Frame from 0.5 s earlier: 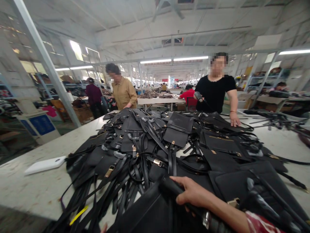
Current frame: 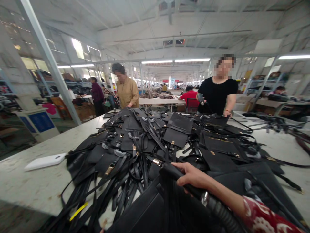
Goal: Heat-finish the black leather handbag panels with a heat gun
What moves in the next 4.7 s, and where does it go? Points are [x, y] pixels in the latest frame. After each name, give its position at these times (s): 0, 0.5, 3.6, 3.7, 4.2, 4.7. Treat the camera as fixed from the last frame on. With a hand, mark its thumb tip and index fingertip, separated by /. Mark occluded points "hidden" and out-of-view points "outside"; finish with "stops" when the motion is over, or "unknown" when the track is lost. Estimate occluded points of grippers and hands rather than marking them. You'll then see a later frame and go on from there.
black nozzle tool with ribbed hose: [182, 180] [171, 181] outside [142, 231] [175, 224] outside
black leather handbag with gold zipper: hidden outside [172, 219] [171, 221] [166, 222] [179, 232]
right hand: [180, 186]/[168, 167] [166, 182]/[163, 162] outside/[136, 216] outside/[128, 208] outside/[162, 194] outside

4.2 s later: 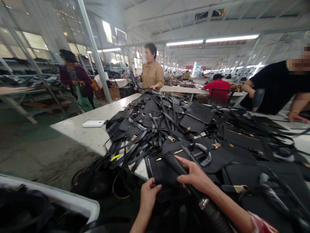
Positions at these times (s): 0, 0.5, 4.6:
black nozzle tool with ribbed hose: [183, 175] [210, 232] [214, 173]
black leather handbag with gold zipper: [174, 176] [184, 184] [161, 164]
left hand: [164, 187]/[162, 185] [172, 210]/[165, 191] [147, 144]/[145, 142]
right hand: [180, 181]/[175, 157] outside/[197, 210] [215, 177]/[204, 155]

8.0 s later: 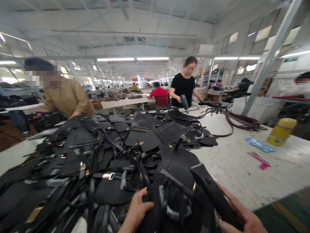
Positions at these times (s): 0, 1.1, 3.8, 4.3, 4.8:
black nozzle tool with ribbed hose: [216, 196] [211, 201] [183, 201] [132, 204] [169, 213]
black leather handbag with gold zipper: [177, 191] [155, 203] hidden [139, 216] [139, 220]
left hand: [152, 203]/[151, 199] [114, 201]/[112, 202] unknown
right hand: [220, 220]/[213, 184] [209, 211]/[198, 175] [182, 212]/[163, 186] [125, 215]/[117, 196] [168, 226]/[153, 190]

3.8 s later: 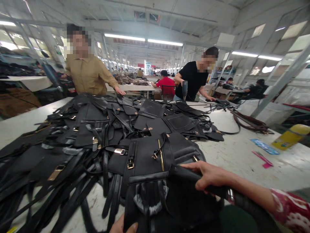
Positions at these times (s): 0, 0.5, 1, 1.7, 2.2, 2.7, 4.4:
black nozzle tool with ribbed hose: [200, 181] [150, 177] [187, 189] [174, 200] [127, 216] [154, 190] [186, 161]
black leather handbag with gold zipper: hidden [158, 187] [158, 190] [161, 190] [160, 189] [164, 193] [160, 181]
right hand: [199, 190]/[179, 167] [146, 185]/[135, 169] [188, 198]/[170, 168] [181, 217]/[164, 182] outside/[112, 216] [150, 201]/[142, 170] [181, 161]/[176, 145]

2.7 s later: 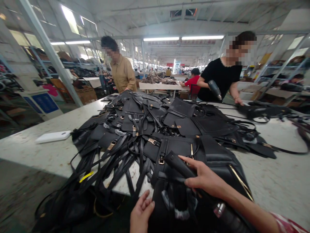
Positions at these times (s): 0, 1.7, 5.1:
black nozzle tool with ribbed hose: [190, 176] [222, 163] [240, 164]
black leather handbag with gold zipper: [194, 184] [191, 172] hidden
left hand: [155, 201]/[153, 191] [169, 163]/[170, 161] unknown
right hand: [187, 183]/[178, 157] [217, 161]/[210, 145] [244, 171]/[234, 150]

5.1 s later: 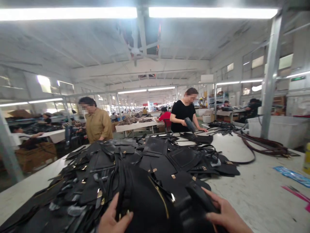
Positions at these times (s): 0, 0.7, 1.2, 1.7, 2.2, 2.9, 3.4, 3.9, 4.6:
black nozzle tool with ribbed hose: [206, 205] outside outside [219, 226] [215, 230] [207, 185] [198, 191] [174, 208] [169, 205]
black leather handbag with gold zipper: hidden outside outside [178, 229] [177, 230] [178, 230] outside outside outside
right hand: [208, 214]/[200, 187] outside/[241, 216] outside/[217, 230] [211, 223]/[207, 195] outside/[203, 206] [200, 185]/[197, 169] [193, 189]/[190, 174] [165, 210]/[161, 192] [159, 206]/[156, 189]

